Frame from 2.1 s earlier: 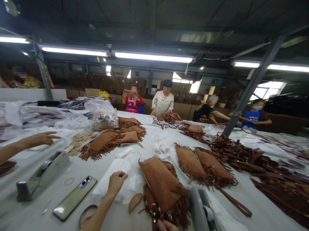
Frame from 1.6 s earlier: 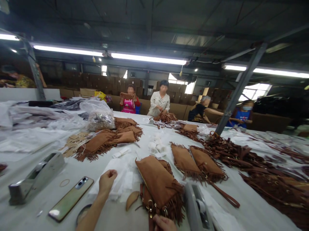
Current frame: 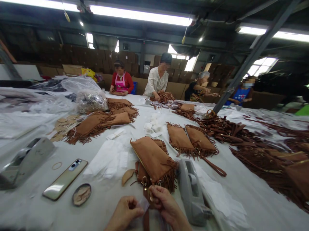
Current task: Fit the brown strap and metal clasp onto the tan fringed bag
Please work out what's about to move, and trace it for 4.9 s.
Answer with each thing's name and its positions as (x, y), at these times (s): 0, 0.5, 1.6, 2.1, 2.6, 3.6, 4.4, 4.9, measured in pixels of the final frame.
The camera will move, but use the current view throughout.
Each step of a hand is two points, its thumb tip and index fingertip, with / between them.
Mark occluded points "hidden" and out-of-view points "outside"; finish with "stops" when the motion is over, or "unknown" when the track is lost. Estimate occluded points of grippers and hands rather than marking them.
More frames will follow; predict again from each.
tan fringed bag with wrist strap: (153, 159) (152, 158) (152, 164) (152, 164) (152, 165) (150, 165) (150, 167) (150, 168)
small white paper sleeve: (144, 205) (145, 206) hidden (146, 200) (149, 196) (145, 196) (148, 199) (147, 200)
right hand: (151, 187)/(151, 193) (149, 184)/(150, 194) (155, 185)/(157, 189) (155, 187)/(158, 192) (155, 192)/(156, 192) (145, 195)/(147, 199) (148, 194)/(147, 201) (212, 202)/(210, 205)

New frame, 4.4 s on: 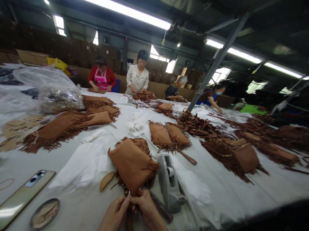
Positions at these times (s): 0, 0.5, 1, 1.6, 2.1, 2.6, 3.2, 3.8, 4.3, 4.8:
small white paper sleeve: (128, 197) (128, 199) (128, 199) (128, 197) (125, 198) (123, 199) (122, 198) (122, 200) hidden hidden
left hand: (132, 196)/(130, 207) (128, 198)/(127, 208) (127, 200)/(128, 208) (128, 195)/(126, 205) (124, 200)/(125, 206) (124, 202)/(125, 208) (123, 200)/(123, 198) (123, 196)/(122, 202) unknown
right hand: (129, 192)/(128, 199) (185, 187)/(183, 190) (186, 192)/(185, 200) (180, 212)/(179, 221) (128, 197)/(128, 207) (125, 196)/(127, 209) (123, 196)/(126, 204) (123, 198)/(124, 209) (129, 197)/(129, 209) (124, 188)/(124, 196)

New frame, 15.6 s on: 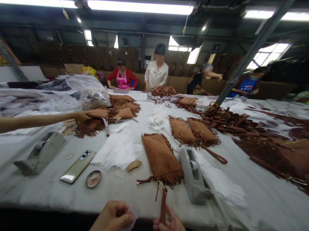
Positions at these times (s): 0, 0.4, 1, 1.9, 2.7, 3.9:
tan fringed bag with wrist strap: hidden (160, 158) (160, 157) (160, 157) (152, 164) (152, 167)
small white paper sleeve: (132, 215) (135, 224) (142, 224) (132, 223) (125, 211) (136, 187)
left hand: (134, 216)/(129, 222) (134, 224)/outside (137, 230)/outside (135, 224)/outside (129, 206)/(123, 217) (137, 182)/(137, 191)

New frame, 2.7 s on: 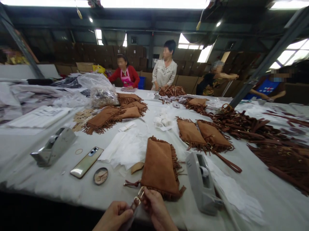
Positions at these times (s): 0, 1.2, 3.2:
small white paper sleeve: (131, 213) (143, 189) hidden
left hand: (135, 209)/(129, 218) (144, 184)/(143, 194) (151, 174)/(151, 173)
right hand: (144, 186)/(143, 193) (142, 193)/(140, 202) (141, 179)/(142, 186)

